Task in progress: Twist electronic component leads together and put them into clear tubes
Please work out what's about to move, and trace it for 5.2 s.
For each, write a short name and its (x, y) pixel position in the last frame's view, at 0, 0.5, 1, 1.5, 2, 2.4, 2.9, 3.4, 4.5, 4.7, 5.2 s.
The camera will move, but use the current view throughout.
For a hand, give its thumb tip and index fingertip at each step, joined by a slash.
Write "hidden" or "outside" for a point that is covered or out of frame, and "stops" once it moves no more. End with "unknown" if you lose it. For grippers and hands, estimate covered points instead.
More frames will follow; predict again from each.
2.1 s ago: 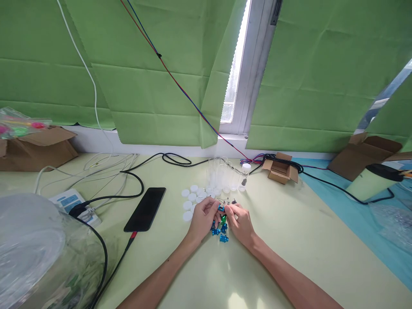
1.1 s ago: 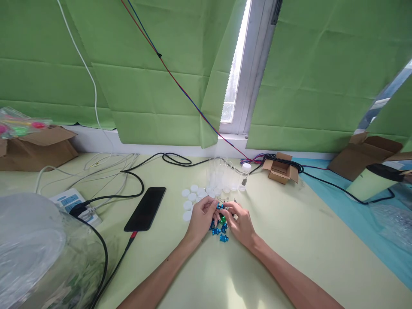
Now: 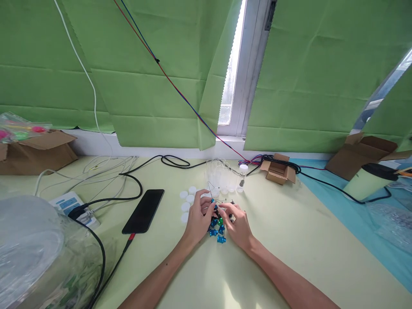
blue component with wire leads: (214, 204) (217, 205) (216, 203) (218, 202) (222, 202) (221, 204) (222, 203) (222, 200) (217, 193) (214, 195) (204, 198)
clear plastic tube: hidden hidden hidden hidden hidden (213, 181) (213, 185) (207, 184) (205, 202) stops
left hand: (216, 202)/(211, 194) (218, 204)/(216, 202) (220, 206)/(221, 204) (219, 205)/(222, 202) (212, 199)/(212, 195) (214, 183)/(218, 176) (215, 186)/(216, 185) (211, 184)/(209, 185) (208, 203)/(212, 190) (209, 203)/(212, 189) (208, 201)/(208, 191)
right hand: (221, 210)/(218, 209) (229, 199)/(225, 202) (217, 186)/(216, 192) (216, 191)/(217, 197) (220, 189)/(223, 196) (219, 191)/(226, 199) (220, 189)/(225, 198) (224, 183)/(229, 192) (231, 170)/(233, 182) (227, 173)/(230, 185) (217, 186)/(222, 193)

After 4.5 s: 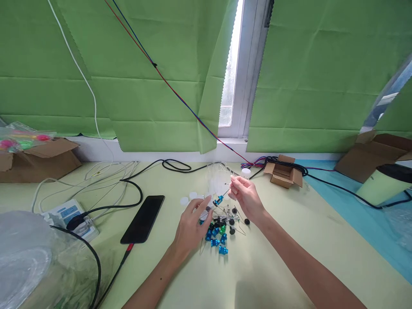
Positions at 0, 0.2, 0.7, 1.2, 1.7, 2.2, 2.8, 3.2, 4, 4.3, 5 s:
blue component with wire leads: (218, 201) (214, 203) (204, 207) (205, 211) (206, 212) stops
right hand: (232, 176)/(235, 189) (228, 180)/(231, 192) (218, 194)/(223, 201) (217, 201)/(223, 205) (216, 200)/(223, 206) (216, 201)/(223, 207) (219, 196)/(222, 205) (224, 198)/(217, 202) (227, 205)/(215, 205) (225, 206)/(215, 206) (222, 204)/(213, 205)

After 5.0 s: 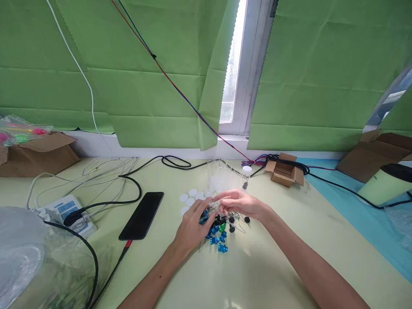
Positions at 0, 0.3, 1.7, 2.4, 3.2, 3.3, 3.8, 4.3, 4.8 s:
blue component with wire leads: (206, 212) (206, 210) (210, 210) (210, 211) (209, 211) (209, 211) (209, 211) (209, 211) (196, 204)
clear plastic tube: (211, 208) (212, 206) (217, 210) (218, 212) (218, 212) (218, 212) (218, 212) (217, 212) (200, 196)
left hand: (212, 212)/(214, 200) (210, 211)/(214, 198) (213, 212)/(216, 203) (213, 214)/(218, 203) (213, 214)/(218, 201) (213, 213)/(218, 202) (213, 214)/(219, 203) (214, 214)/(218, 203) (205, 198)/(204, 196)
right hand: (223, 202)/(213, 202) (222, 197)/(213, 202) (234, 206)/(225, 206) (231, 210)/(228, 210) (230, 212)/(229, 213) (230, 212)/(229, 214) (229, 212)/(230, 215) (230, 209)/(229, 212) (225, 216)/(223, 219)

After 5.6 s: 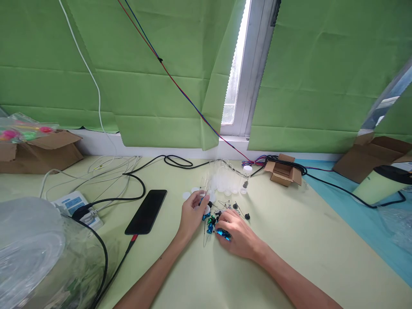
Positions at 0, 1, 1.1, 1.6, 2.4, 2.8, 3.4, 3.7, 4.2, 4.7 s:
blue component with wire leads: (199, 203) (200, 204) (200, 204) (200, 204) (200, 204) (202, 205) (203, 205) (203, 205) (206, 205) (209, 207)
clear plastic tube: (203, 195) (204, 195) (204, 195) (205, 196) (205, 196) (206, 195) (207, 196) (207, 196) (211, 200) (214, 202)
left hand: (209, 195)/(208, 195) (210, 196)/(209, 196) (210, 196)/(209, 196) (211, 197)/(209, 196) (211, 197)/(210, 196) (212, 199)/(211, 198) (213, 199)/(211, 199) (213, 200)/(211, 199) (215, 203)/(212, 197) (216, 206)/(215, 199)
right hand: (219, 232)/(215, 233) (231, 212)/(223, 213) (231, 212)/(224, 214) (235, 215)/(226, 213) (232, 211)/(226, 212) (230, 205)/(230, 209) (229, 208)/(231, 215) (231, 205)/(232, 212) (232, 184)/(235, 190) (235, 189)/(240, 195)

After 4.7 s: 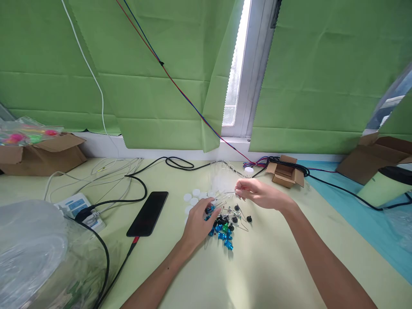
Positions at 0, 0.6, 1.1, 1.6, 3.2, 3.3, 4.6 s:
blue component with wire leads: (210, 209) (211, 211) (212, 211) (208, 206) (202, 206) (202, 206) (207, 210)
clear plastic tube: (215, 204) (216, 205) (217, 205) (213, 199) (207, 195) (207, 195) (214, 200)
tiny component with thin leads: (229, 192) (223, 195) (222, 195) (215, 196) hidden hidden hidden
left hand: (218, 208)/(216, 201) (219, 209)/(216, 202) (220, 209)/(217, 202) (216, 202)/(214, 199) (210, 200)/(207, 197) (210, 199)/(207, 197) (217, 205)/(215, 198)
right hand: (236, 191)/(241, 197) (233, 190)/(234, 197) (231, 189)/(233, 197) (231, 186)/(229, 190) unknown

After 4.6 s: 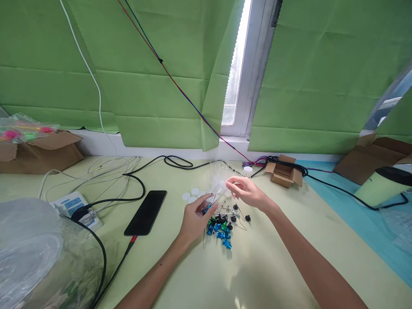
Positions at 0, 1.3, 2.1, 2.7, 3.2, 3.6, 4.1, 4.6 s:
left hand: (215, 204)/(213, 197) (218, 210)/(215, 199) (218, 211)/(216, 201) (220, 213)/(218, 203) stops
right hand: (226, 184)/(227, 192) (219, 191)/(222, 195) (221, 191)/(228, 197) (223, 193)/(229, 198) (218, 191)/(219, 193) stops

